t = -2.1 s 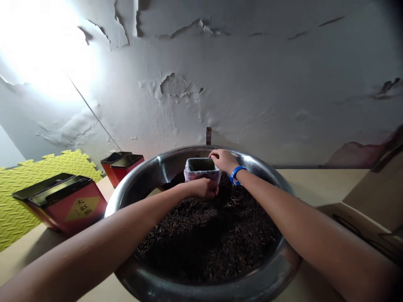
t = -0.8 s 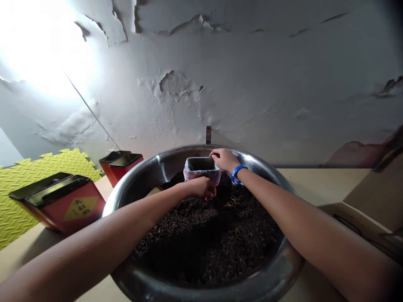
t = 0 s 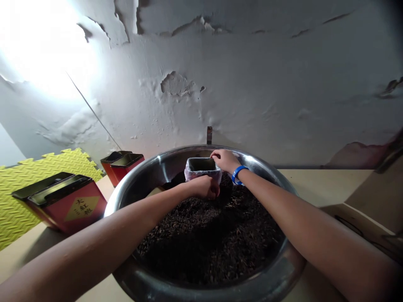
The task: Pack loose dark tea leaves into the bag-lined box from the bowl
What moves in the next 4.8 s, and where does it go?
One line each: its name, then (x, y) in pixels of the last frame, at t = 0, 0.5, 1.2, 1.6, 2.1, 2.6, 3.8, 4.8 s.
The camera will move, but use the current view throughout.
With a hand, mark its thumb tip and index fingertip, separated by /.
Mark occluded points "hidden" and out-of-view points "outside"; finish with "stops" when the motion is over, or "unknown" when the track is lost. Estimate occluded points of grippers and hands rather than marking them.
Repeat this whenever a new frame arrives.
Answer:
left hand: (213, 196)/(217, 197) (211, 197)/(215, 199) (209, 198)/(214, 200) (209, 196)/(214, 199) (213, 198)/(214, 200) (222, 218)/(214, 213) (225, 232)/(225, 224) (233, 242)/(228, 238)
right hand: (214, 156)/(211, 158) (214, 156)/(211, 158) (214, 157)/(210, 159) (218, 155)/(214, 156) (231, 180)/(232, 179) (231, 189)/(236, 189) (227, 186)/(229, 187) (227, 188)/(229, 188)

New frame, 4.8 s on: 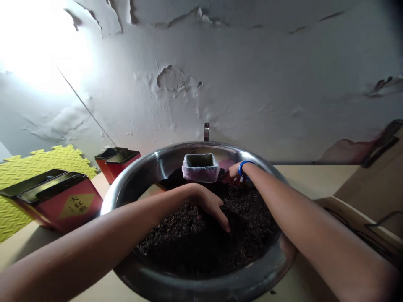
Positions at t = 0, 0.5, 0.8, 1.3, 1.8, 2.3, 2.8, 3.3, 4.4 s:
red tea tin lined with a plastic bag: (200, 169) (200, 169) (200, 169) (200, 163) (198, 176) stops
handful of dark tea leaves: hidden hidden (218, 193) (214, 175) (199, 155) (201, 158) stops
left hand: (231, 234)/(226, 231) (228, 216)/(225, 213) (227, 208)/(224, 206) (221, 182)/(218, 182) (210, 153)/(208, 153) (209, 164)/(205, 159) (207, 166)/(204, 161) (204, 168)/(198, 166) (202, 167)/(199, 166)
right hand: (224, 184)/(226, 184) (223, 186)/(224, 184) (222, 182)/(221, 182) (209, 157)/(215, 166) (212, 161)/(214, 165) (207, 163)/(210, 165) (207, 161)/(208, 165) (205, 160)/(204, 163) (205, 160)/(206, 164)

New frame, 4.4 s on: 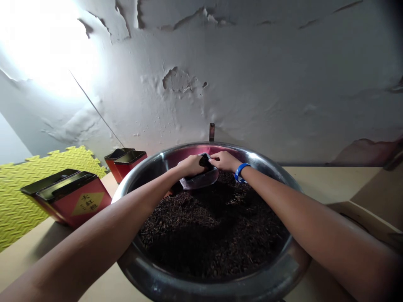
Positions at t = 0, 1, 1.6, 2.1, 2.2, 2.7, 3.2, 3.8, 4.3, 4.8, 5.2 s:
red tea tin lined with a plastic bag: (201, 179) (201, 178) (201, 177) (202, 177) (202, 177) (203, 176) (206, 172) (220, 167) (218, 168) (211, 169) (209, 169)
left hand: (208, 168)/(204, 167) (206, 168)/(204, 164) (205, 164)/(206, 163) (204, 152)/(207, 158) (202, 153)/(207, 157) (208, 161)/(208, 157) (185, 156)/(186, 156) (200, 197)/(192, 193) (213, 210)/(208, 201) (216, 217)/(210, 208) (218, 212)/(216, 207)
right hand: (210, 161)/(211, 165) (210, 162)/(210, 164) (210, 161)/(211, 165) (211, 161)/(214, 165) (212, 161)/(214, 165) (213, 161)/(217, 166) (220, 163)/(220, 164) (236, 160)/(235, 157) (234, 160)/(235, 160) (225, 160)/(225, 162) (224, 161)/(224, 164)

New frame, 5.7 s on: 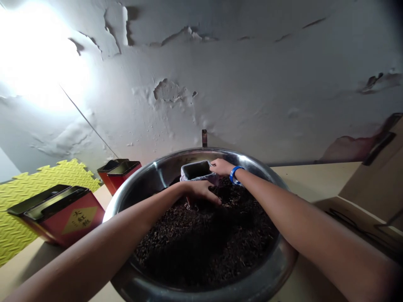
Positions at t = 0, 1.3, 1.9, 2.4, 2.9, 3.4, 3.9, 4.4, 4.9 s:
red tea tin lined with a plastic bag: (198, 174) (192, 184) stops
handful of dark tea leaves: (211, 197) (185, 156) stops
left hand: (219, 204)/(221, 198) (193, 155)/(194, 156) stops
right hand: (212, 170)/(213, 172) (204, 160)/(196, 152) (201, 166)/(192, 157) (201, 168)/(193, 158) (201, 169)/(191, 163) (202, 167)/(192, 160) (202, 169)/(191, 163) (201, 170)/(190, 159) (201, 169)/(191, 158)

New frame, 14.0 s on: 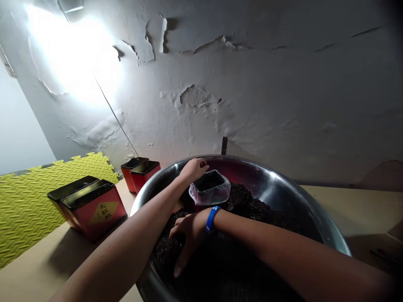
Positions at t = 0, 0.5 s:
left hand: (209, 167)/(207, 165) (211, 171)/(210, 179)
right hand: (184, 276)/(168, 236) (194, 269)/(185, 252)

